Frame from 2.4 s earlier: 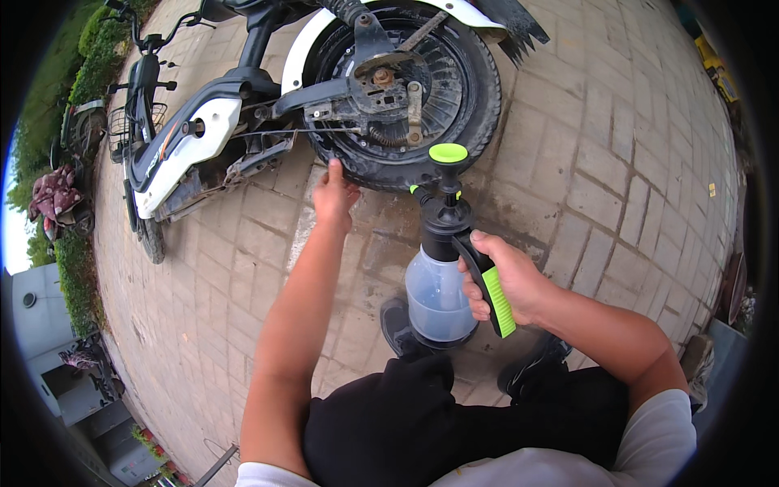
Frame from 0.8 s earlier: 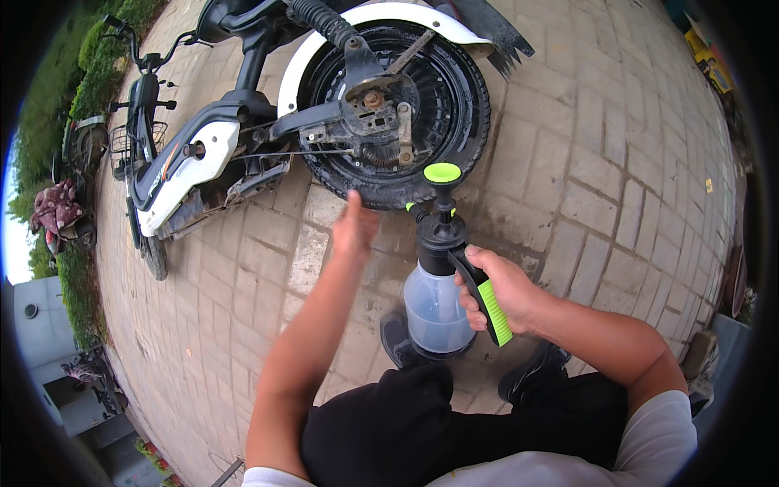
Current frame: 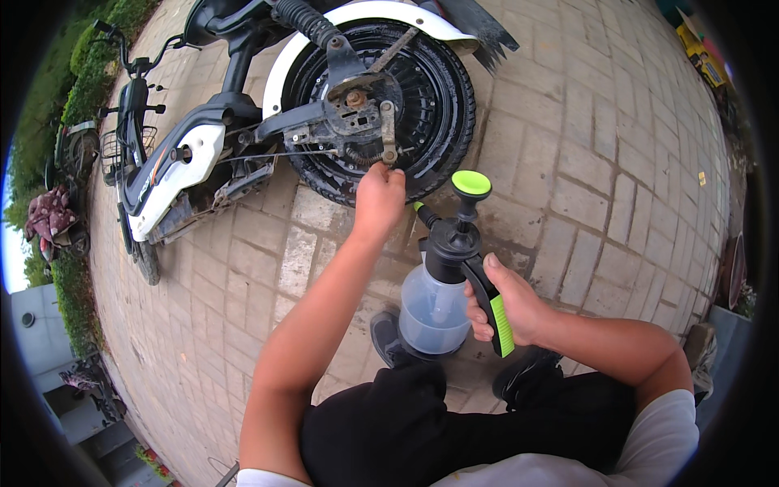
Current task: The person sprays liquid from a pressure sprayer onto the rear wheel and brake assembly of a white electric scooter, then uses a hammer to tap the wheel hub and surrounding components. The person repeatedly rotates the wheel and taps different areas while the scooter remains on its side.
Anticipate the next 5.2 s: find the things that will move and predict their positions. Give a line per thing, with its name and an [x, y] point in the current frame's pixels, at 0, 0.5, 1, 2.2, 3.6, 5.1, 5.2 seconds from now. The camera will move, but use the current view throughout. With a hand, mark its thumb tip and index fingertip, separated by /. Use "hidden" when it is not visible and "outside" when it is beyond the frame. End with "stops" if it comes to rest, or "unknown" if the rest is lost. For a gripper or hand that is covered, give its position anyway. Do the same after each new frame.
translucent pump sprayer with black and green top: [446, 276] [455, 267] [431, 277] [425, 273] [425, 295] [434, 274] [433, 274]
left hand: [397, 171]/[394, 176] [390, 181]/[385, 186] [340, 182]/[340, 183] [333, 184]/[339, 190] [348, 192]/[362, 192] [300, 163]/[310, 168] [332, 187]/[338, 193]
right hand: [490, 250]/[466, 294] [502, 247]/[476, 289] [467, 257]/[450, 301] [454, 249]/[447, 285] [443, 292]/[438, 321] [473, 254]/[458, 293] [468, 252]/[454, 293]

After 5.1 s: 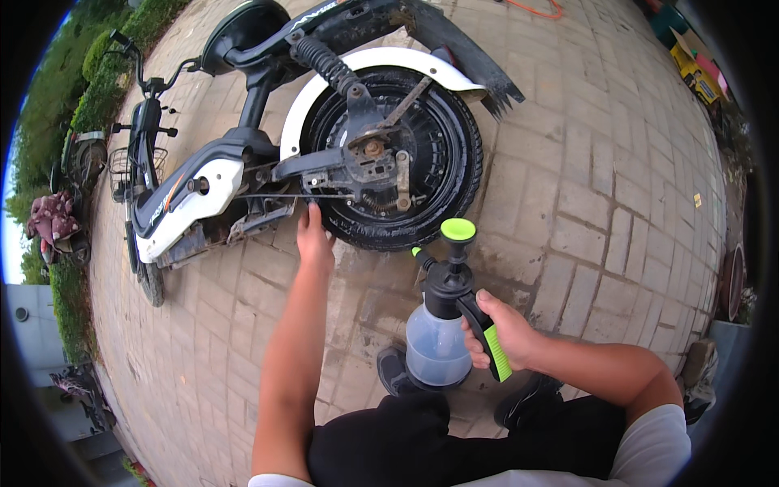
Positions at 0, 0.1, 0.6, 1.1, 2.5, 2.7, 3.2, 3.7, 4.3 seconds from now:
translucent pump sprayer with black and green top: [443, 313] [443, 312] [444, 312] [441, 313] [448, 314] [456, 313] [459, 312] [462, 310] [452, 317]
left hand: [314, 203]/[322, 207] [344, 227]/[349, 232] [321, 213]/[325, 217] [335, 220]/[339, 223] [341, 223]/[348, 231] [312, 208]/[315, 212] [405, 250]/[401, 245] [428, 265]/[430, 232] [410, 279]/[408, 253]
right hand: [479, 295]/[465, 330] [475, 293]/[461, 330] [474, 297]/[463, 329] [474, 299]/[462, 330] [481, 295]/[463, 335] [491, 304]/[472, 336] [498, 307]/[478, 338] [509, 298]/[481, 335] [488, 316]/[470, 342]

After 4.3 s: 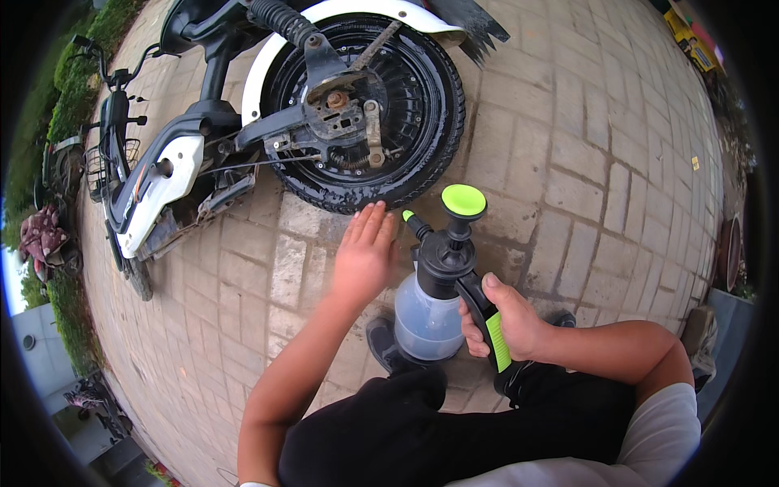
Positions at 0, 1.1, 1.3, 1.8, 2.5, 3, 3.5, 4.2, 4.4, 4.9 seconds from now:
translucent pump sprayer with black and green top: [438, 287] [683, 295] stops
left hand: [393, 243]/[388, 215] [330, 313]/[323, 286] [273, 328]/[271, 313] unknown
right hand: [481, 283]/[462, 312] [686, 300]/[682, 305] [670, 307]/[658, 315] [718, 356]/[703, 367] unknown

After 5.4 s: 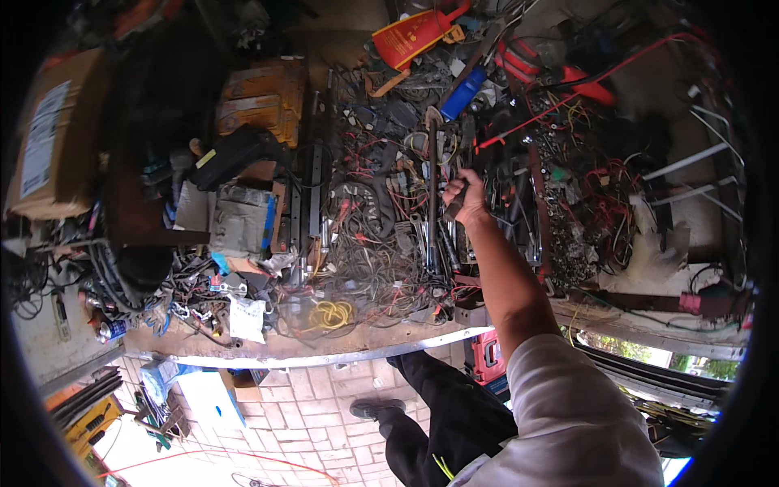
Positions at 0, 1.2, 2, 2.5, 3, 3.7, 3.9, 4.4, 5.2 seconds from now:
metal hammer with long dark handle: [459, 198] [275, 460] outside outside outside outside outside outside outside
left hand: [342, 416]/[347, 417] outside outside outside outside outside outside outside outside
right hand: [459, 170]/[459, 180] [296, 467]/[292, 456] outside outside outside outside outside outside outside

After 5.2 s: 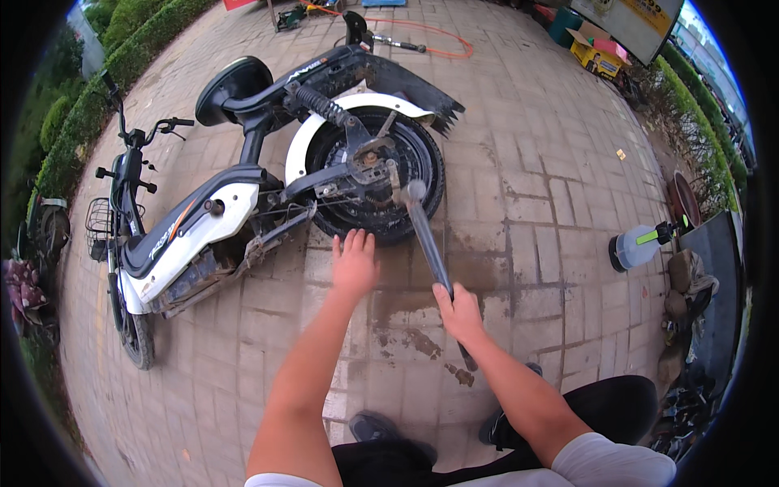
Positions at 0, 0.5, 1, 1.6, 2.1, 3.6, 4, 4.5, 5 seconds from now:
metal hammer with long dark handle: [437, 263] [443, 252] [443, 275] [470, 241] [491, 209] [458, 276] [490, 249] stops
left hand: [374, 263]/[367, 234] [369, 261]/[360, 234] [334, 222]/[339, 232] [360, 235]/[364, 246] [356, 233]/[359, 244] [354, 237]/[357, 247] stops
right hand: [436, 287]/[447, 300] [437, 291]/[444, 300] [437, 291]/[447, 298] [467, 273]/[474, 285] [470, 260]/[473, 270] [456, 278]/[466, 288] [473, 279]/[476, 284] [480, 279]/[479, 289] [479, 281]/[477, 286]

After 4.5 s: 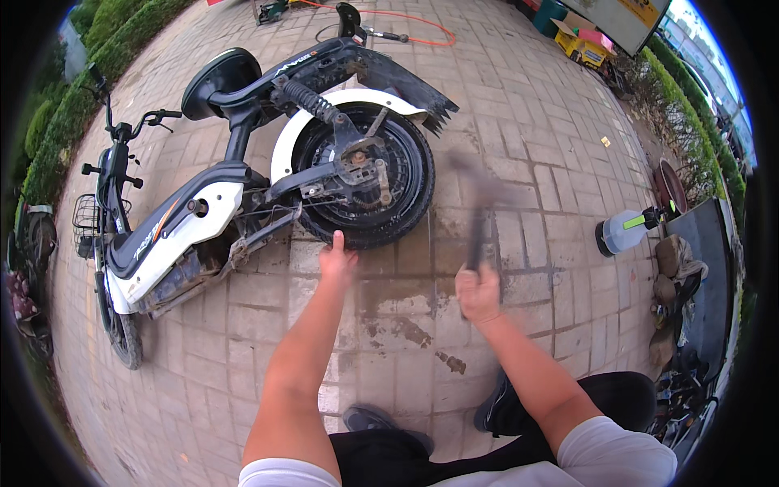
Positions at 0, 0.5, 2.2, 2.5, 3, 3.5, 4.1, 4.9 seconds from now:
metal hammer with long dark handle: [477, 237] [482, 239] [433, 272] [459, 255] [435, 270] [437, 274] [452, 231] [445, 276]
left hand: [338, 232]/[342, 242] [337, 232]/[342, 242] [356, 229]/[348, 244] stops
right hand: [469, 268]/[468, 278] [468, 270]/[466, 275] [433, 271]/[442, 280] [439, 271]/[446, 278] [431, 276]/[444, 286] [430, 277]/[444, 286] [446, 254]/[449, 267] [430, 269]/[444, 281]

